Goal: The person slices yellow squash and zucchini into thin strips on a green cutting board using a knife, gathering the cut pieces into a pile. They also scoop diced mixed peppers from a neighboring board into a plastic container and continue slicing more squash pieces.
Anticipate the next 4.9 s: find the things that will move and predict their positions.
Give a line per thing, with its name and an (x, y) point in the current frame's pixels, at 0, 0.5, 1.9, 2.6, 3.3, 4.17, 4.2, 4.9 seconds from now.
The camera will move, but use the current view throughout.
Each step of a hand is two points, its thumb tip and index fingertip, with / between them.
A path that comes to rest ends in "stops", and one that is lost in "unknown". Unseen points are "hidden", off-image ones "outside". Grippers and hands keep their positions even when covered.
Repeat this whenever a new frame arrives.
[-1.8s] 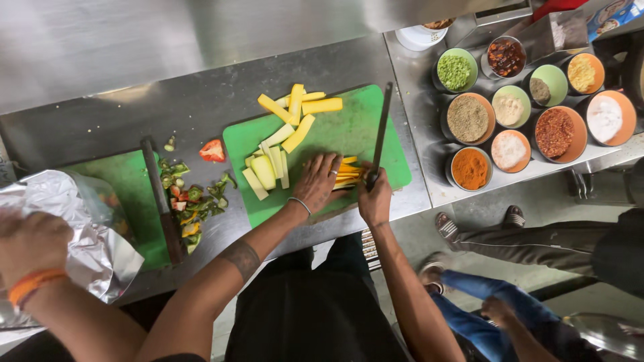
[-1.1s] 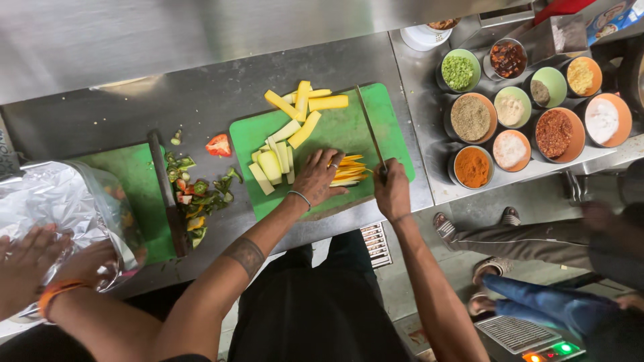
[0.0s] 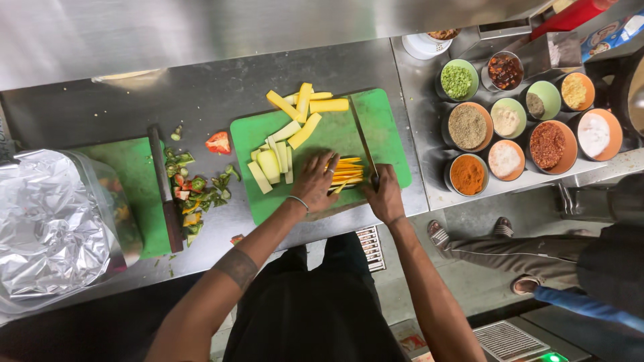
long kitchen knife with black handle: (365, 144) hidden (396, 131) (390, 126) (385, 184) (385, 185) (385, 185) (358, 155)
bunch of thin-cut yellow squash and zucchini: (344, 174) (350, 171) (365, 169) (365, 169) (365, 170) (361, 172) (361, 172) (356, 174)
left hand: (338, 195)/(336, 153) (343, 190)/(342, 154) (368, 185)/(368, 157) (371, 180)/(367, 170) (371, 180)/(367, 173) (371, 182)/(366, 173) (371, 182)/(366, 172) (349, 197)/(348, 162)
right hand: (364, 186)/(373, 169) (356, 193)/(360, 161) (384, 169)/(388, 163) (381, 164)/(385, 160) (388, 204)/(395, 210) (386, 207)/(393, 214) (386, 207)/(393, 214) (373, 179)/(373, 157)

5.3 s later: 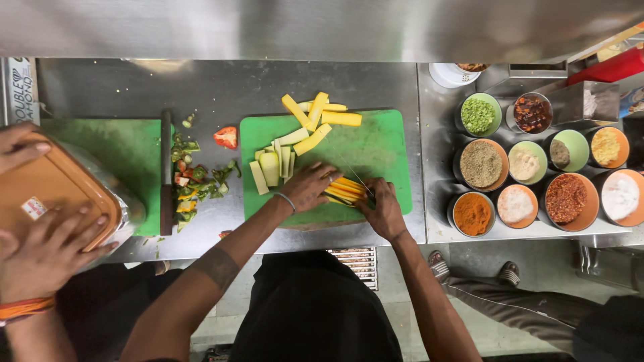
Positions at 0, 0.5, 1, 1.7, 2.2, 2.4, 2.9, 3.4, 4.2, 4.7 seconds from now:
long kitchen knife with black handle: (364, 187) (371, 156) (381, 159) (373, 203) (371, 203) (368, 206) (364, 208) (361, 212) (357, 206) (356, 210)
left hand: (328, 202)/(343, 173) (347, 191)/(345, 188) (344, 203)/(345, 191) (345, 197)/(348, 191) (344, 198)/(347, 191) (341, 194)/(343, 188) (340, 191)/(341, 186) (335, 190)/(338, 185) (331, 190)/(334, 183) (328, 185)/(330, 179)
right hand: (358, 204)/(365, 188) (363, 192)/(371, 189) (372, 190)/(380, 191) (375, 228)/(384, 234) (370, 229)/(379, 232) (368, 237)/(375, 237) (366, 236)/(373, 239) (359, 235)/(368, 238) (354, 224)/(357, 232) (354, 233)/(363, 240)

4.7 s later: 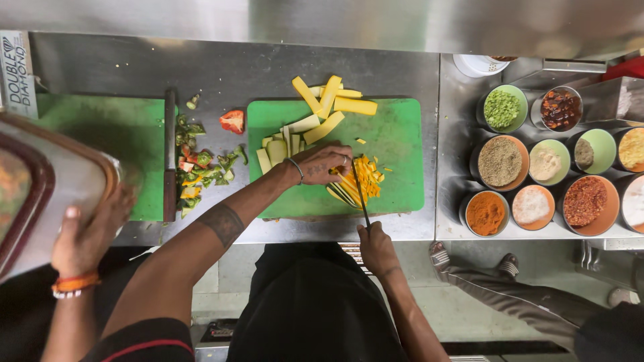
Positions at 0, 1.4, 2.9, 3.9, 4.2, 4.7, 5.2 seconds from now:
long kitchen knife with black handle: (363, 204) (362, 206) (356, 201) (359, 205) (352, 209) (351, 206) (349, 201)
left hand: (337, 178)/(339, 172) (336, 180)/(338, 171) (330, 182)/(332, 173) (328, 202)/(329, 180) (329, 198)/(330, 180) stops
right hand: (361, 228)/(369, 235) (359, 230)/(367, 238) (356, 227)/(363, 237) (357, 226)/(363, 240) (350, 228)/(359, 238) (351, 229)/(360, 236) (349, 225)/(358, 227)

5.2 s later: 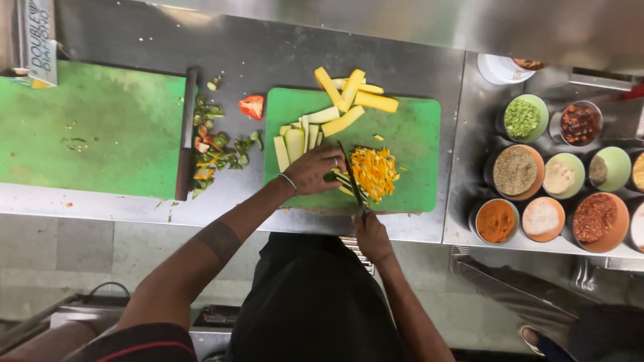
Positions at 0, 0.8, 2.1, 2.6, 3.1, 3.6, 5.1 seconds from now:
long kitchen knife with black handle: (357, 194) (354, 199) (349, 205) (380, 202) (398, 201) (414, 201) (399, 219)
bunch of thin-cut yellow squash and zucchini: (369, 174) (369, 174) (370, 174) (371, 175) (378, 176) (393, 167) (376, 163)
left hand: (337, 185)/(340, 171) (335, 185)/(335, 174) (329, 178)/(329, 176) (348, 188)/(343, 158) (386, 195)/(371, 153) (412, 194)/(397, 138) (377, 194)/(391, 168)
right hand: (355, 218)/(363, 221) (354, 224)/(364, 229) (347, 220)/(358, 223) (376, 223)/(380, 237) (391, 223)/(393, 234) (404, 221)/(404, 236) (400, 257)/(402, 254)

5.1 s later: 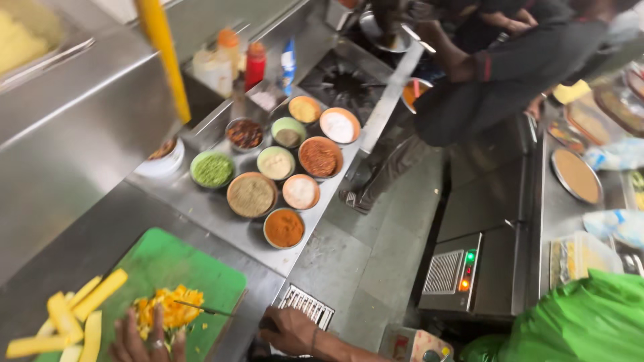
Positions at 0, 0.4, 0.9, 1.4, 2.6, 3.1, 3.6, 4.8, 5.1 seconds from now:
long kitchen knife with black handle: (231, 315) (231, 322) hidden hidden outside outside (193, 354) (188, 360) outside
left hand: (186, 335)/(166, 309) (210, 332)/(200, 305) unknown
right hand: (265, 334)/(268, 325) (248, 335)/(249, 353) unknown

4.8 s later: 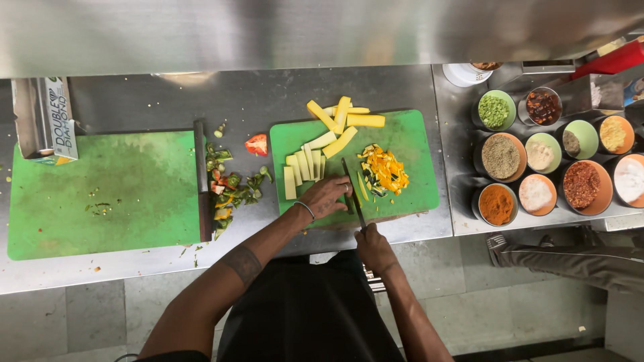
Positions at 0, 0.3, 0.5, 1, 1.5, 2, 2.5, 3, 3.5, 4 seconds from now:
long kitchen knife with black handle: (358, 207) (354, 212) (355, 212) (349, 217) (351, 221) (360, 214) (357, 216) (351, 216) (348, 212) (349, 208)
narrow green zucchini slab: hidden hidden hidden (306, 157) (310, 151) (343, 202) stops
left hand: (345, 212)/(346, 197) (344, 211)/(346, 198) (345, 211)/(346, 199) (317, 166)/(307, 153) (313, 158)/(307, 152) (344, 212)/(336, 202) (341, 211)/(344, 198) (340, 209)/(342, 197) stops
right hand: (358, 235)/(367, 234) (351, 239)/(363, 238) (350, 237)/(358, 239) (348, 244)/(357, 248) (350, 247)/(359, 251) (358, 242)/(365, 247) (356, 243)/(367, 245) (350, 242)/(364, 239) (346, 238)/(364, 232) (345, 230)/(358, 229)

